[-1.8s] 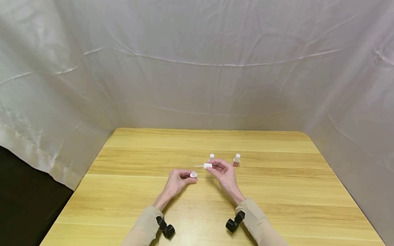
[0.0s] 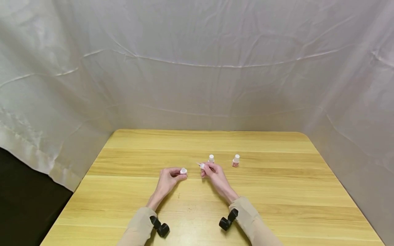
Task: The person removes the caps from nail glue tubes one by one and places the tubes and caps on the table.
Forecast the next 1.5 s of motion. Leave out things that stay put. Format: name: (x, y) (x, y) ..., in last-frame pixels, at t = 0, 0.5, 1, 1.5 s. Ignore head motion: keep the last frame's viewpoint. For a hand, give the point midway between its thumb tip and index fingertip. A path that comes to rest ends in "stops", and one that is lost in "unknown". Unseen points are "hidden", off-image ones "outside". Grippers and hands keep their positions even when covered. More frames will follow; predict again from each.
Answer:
white cap with brush applicator: (203, 166) (199, 165) (195, 166) (191, 165)
left hand: (187, 174) (186, 172) (185, 169) (183, 167)
right hand: (203, 166) (199, 166) (195, 166) (191, 166)

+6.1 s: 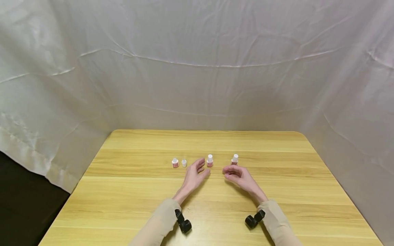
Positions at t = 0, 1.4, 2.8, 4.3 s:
small nail glue bottle with pink label: (210, 161) (211, 161) (207, 169) (206, 173)
left hand: (208, 164) (214, 164) (211, 172) (211, 176)
right hand: (225, 173) (225, 174) (224, 171) (207, 169)

